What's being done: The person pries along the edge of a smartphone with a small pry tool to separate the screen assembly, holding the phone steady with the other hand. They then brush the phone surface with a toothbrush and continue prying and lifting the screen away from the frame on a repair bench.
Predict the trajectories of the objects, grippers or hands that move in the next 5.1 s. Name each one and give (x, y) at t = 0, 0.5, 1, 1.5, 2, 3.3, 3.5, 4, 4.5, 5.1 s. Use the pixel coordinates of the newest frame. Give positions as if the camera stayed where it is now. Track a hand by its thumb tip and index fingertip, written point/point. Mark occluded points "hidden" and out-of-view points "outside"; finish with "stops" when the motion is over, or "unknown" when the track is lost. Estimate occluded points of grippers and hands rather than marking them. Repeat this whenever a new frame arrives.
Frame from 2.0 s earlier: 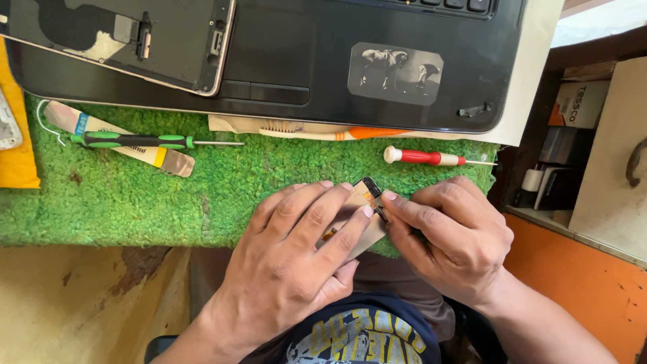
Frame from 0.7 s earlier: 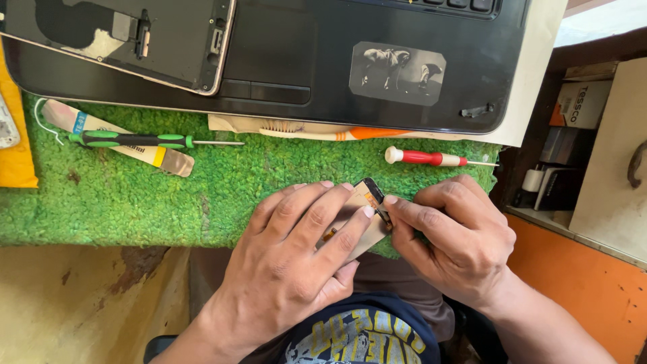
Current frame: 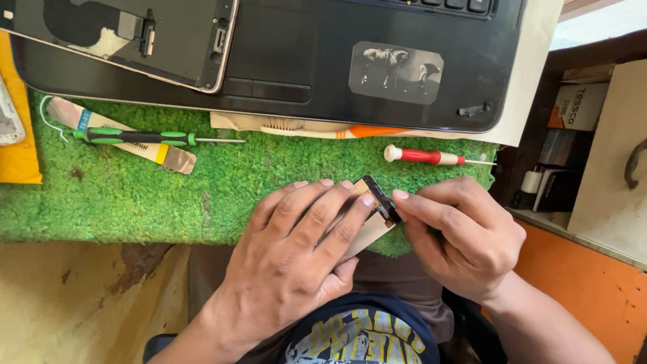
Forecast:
phone screen assembly: (348, 222) (345, 221) (345, 218) (345, 219) (348, 217) (321, 247) (315, 262) (330, 259) stops
small metal pry blade: (392, 202) (381, 213) (382, 212) (383, 210) (397, 215) (325, 180) (311, 173) (330, 162) stops
orange and white toothbrush: (362, 131) (362, 131) (362, 131) (362, 131) (362, 131) (362, 131) (362, 131) (362, 131) (366, 146) (423, 172)
left hand: (346, 255)/(368, 199) (347, 255)/(363, 212) (346, 254)/(363, 209) (346, 253)/(363, 209) (346, 253)/(369, 212) (335, 281)/(354, 243) (326, 294)/(344, 256) (332, 299)/(354, 258) (333, 297)/(360, 259) (332, 295)/(353, 252)
right hand: (402, 200)/(404, 191) (390, 222)/(387, 216) (388, 218)/(390, 210) (387, 215)/(389, 208) (403, 211)/(411, 212) (335, 205)/(337, 199) (318, 207)/(313, 200) (407, 169)/(400, 157) (396, 179)/(385, 169) (470, 214)/(451, 207)

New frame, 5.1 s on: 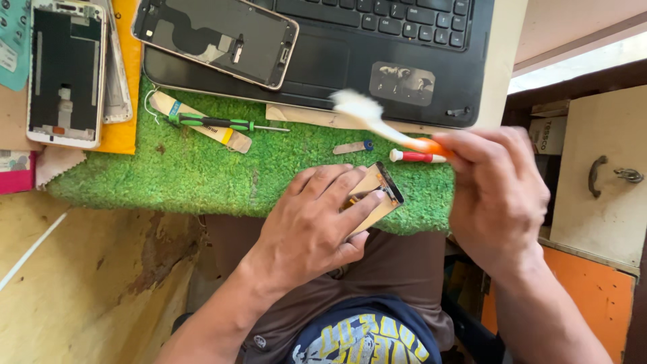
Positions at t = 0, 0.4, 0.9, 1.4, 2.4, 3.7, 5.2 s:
phone screen assembly: (360, 201) (361, 201) (360, 212) (358, 219) stops
orange and white toothbrush: (425, 146) (441, 210) (462, 209) (465, 212) (440, 215) (434, 214) (432, 212)
left hand: (360, 233)/(378, 193) (359, 239)/(378, 195) (359, 247)/(377, 207) (359, 253)/(376, 212) (357, 256)/(362, 220) (359, 251)/(350, 229) (358, 251)/(351, 230)
right hand: (458, 153)/(445, 142) (454, 223)/(437, 195) (475, 227)/(453, 199) (471, 228)/(449, 206) (458, 238)/(434, 215) (442, 236)/(427, 213) (450, 231)/(432, 214)

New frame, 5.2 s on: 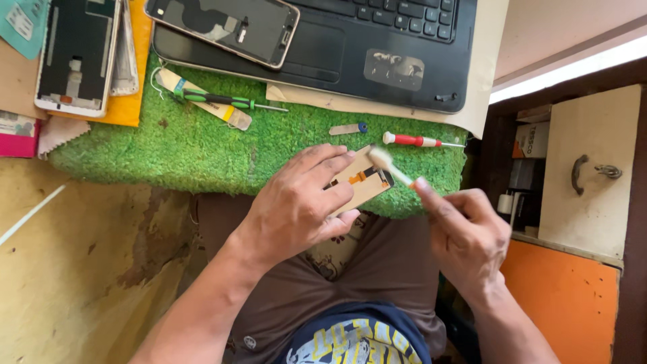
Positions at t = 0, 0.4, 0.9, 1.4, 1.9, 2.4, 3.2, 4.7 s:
phone screen assembly: (350, 182) (352, 181) (349, 177) (351, 175) (349, 174) (342, 170) (343, 163) (334, 153)
small metal pry blade: (348, 128) (348, 128) (348, 128) (342, 127) (368, 121) (354, 159) (358, 160) (350, 166)
orange and white toothbrush: (423, 192) (417, 134) (369, 65) stops
left hand: (352, 216)/(345, 194) (353, 219)/(361, 191) (346, 205)/(332, 180) (347, 203)/(344, 176) (339, 192)/(341, 174) (338, 195)/(336, 165) (339, 207)/(334, 158) (325, 190)/(327, 150)
right hand: (439, 203)/(422, 183) (442, 146)/(440, 136) (389, 84)/(387, 82) (353, 128)/(355, 122) (373, 125)/(378, 117) (359, 167)/(358, 152) (364, 165)/(363, 154) (372, 179)/(350, 153)

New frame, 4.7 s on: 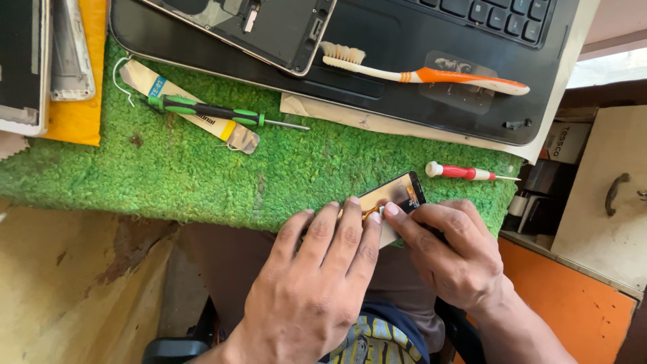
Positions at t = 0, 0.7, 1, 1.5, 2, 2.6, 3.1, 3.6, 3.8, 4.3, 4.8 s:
right hand: (414, 232)/(393, 206) (400, 225)/(396, 212) (400, 225)/(394, 210) (402, 224)/(398, 209) (401, 224)/(397, 210) (404, 225)/(400, 209) (410, 213)/(410, 199) (407, 208)/(407, 194) stops

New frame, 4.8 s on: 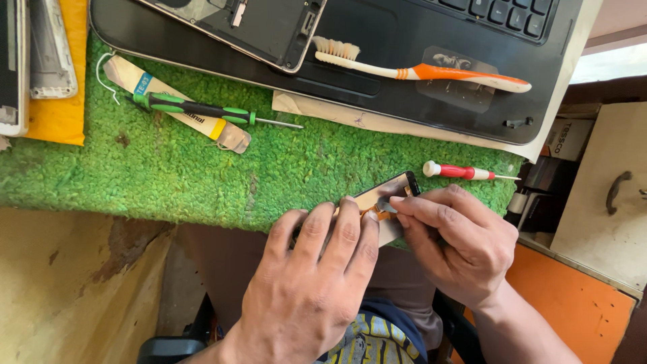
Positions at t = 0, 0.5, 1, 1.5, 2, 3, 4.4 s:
small metal pry blade: (387, 206) (388, 205) (388, 208) (388, 207) (381, 221) (384, 217) (389, 210)
right hand: (404, 208)/(403, 195) (403, 207)/(403, 195) (403, 208)/(401, 198) (404, 207)/(404, 199) (390, 232)/(387, 226) (385, 234)/(384, 220) (403, 217)/(407, 211)

